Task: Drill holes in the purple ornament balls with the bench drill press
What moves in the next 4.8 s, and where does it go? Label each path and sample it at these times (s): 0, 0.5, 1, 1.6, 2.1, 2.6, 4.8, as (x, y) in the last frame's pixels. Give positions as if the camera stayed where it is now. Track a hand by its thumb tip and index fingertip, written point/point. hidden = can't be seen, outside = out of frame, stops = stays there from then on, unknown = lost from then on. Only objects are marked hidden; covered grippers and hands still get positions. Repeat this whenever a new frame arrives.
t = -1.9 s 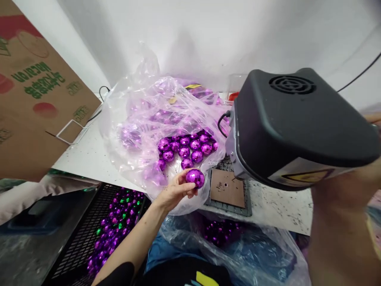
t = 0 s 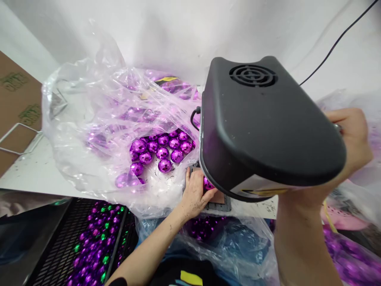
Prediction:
purple ornament ball: (165, 165) (165, 165) (165, 165) (165, 165) (165, 165) (163, 167) (209, 183)
red drill press feed handle: (338, 129) hidden hidden (259, 208) (331, 124) hidden hidden
left hand: (217, 188)/(214, 177) (218, 189)/(215, 175) (218, 189)/(213, 177) (218, 189)/(214, 178) (214, 192)/(210, 177) (170, 174)/(170, 162) (215, 190)/(214, 177)

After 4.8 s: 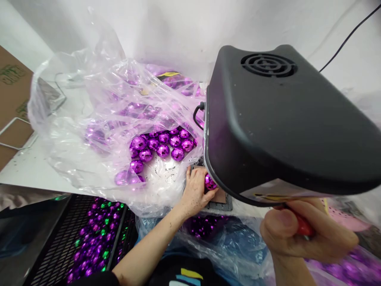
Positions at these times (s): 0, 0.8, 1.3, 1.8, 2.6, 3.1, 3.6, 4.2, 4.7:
purple ornament ball: (177, 154) (177, 154) (177, 154) (178, 155) (198, 178) (211, 182) stops
red drill press feed handle: hidden (263, 210) hidden hidden hidden (354, 132) (326, 214) (288, 224) (280, 217)
left hand: (216, 189)/(216, 175) (217, 189)/(216, 175) (212, 191)/(211, 177) (181, 163)/(184, 153) (205, 184)/(201, 171) (217, 186)/(213, 175) stops

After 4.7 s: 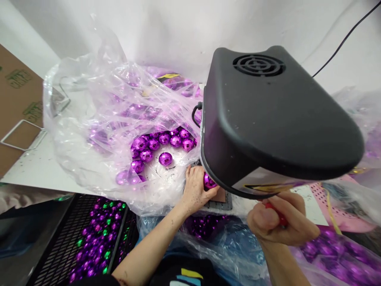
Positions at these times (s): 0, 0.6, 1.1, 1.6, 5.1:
purple ornament ball: (166, 159) (166, 159) (164, 159) (199, 177) hidden
translucent plastic bag of purple balls: (131, 129) (131, 129) (131, 129) (131, 129) (147, 131)
left hand: (218, 187)/(212, 174) (215, 191)/(212, 177) (172, 169)/(175, 156) (202, 178)/(201, 169) (117, 164)/(105, 162)
right hand: (255, 200)/(256, 195) (343, 133)/(301, 139) (318, 103)/(300, 124) (322, 102)/(298, 124) unknown

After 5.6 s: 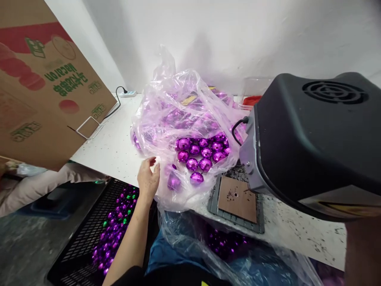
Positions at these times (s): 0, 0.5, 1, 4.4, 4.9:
purple ornament ball: (205, 164) (203, 159) (224, 186) (238, 216) hidden
left hand: (161, 163)/(158, 158) (205, 164)/(209, 156) (227, 188)/(224, 176) (246, 227)/(244, 203) (200, 180)/(198, 173)

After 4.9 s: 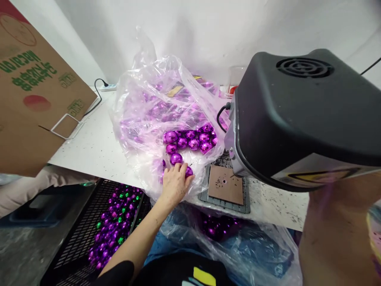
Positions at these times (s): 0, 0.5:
purple ornament ball: (187, 172) (199, 175)
left hand: (189, 171)/(187, 164) (199, 175)/(199, 163)

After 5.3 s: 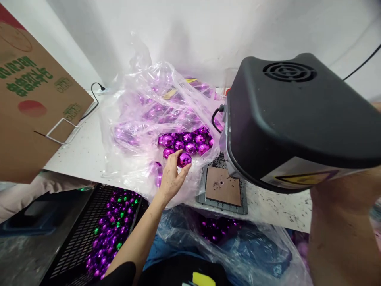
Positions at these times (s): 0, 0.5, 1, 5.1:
purple ornament ball: (184, 160) (211, 173) (221, 179) hidden
left hand: (190, 163)/(185, 150) (216, 175)/(212, 167) (226, 185)/(222, 171) (168, 190)/(165, 178)

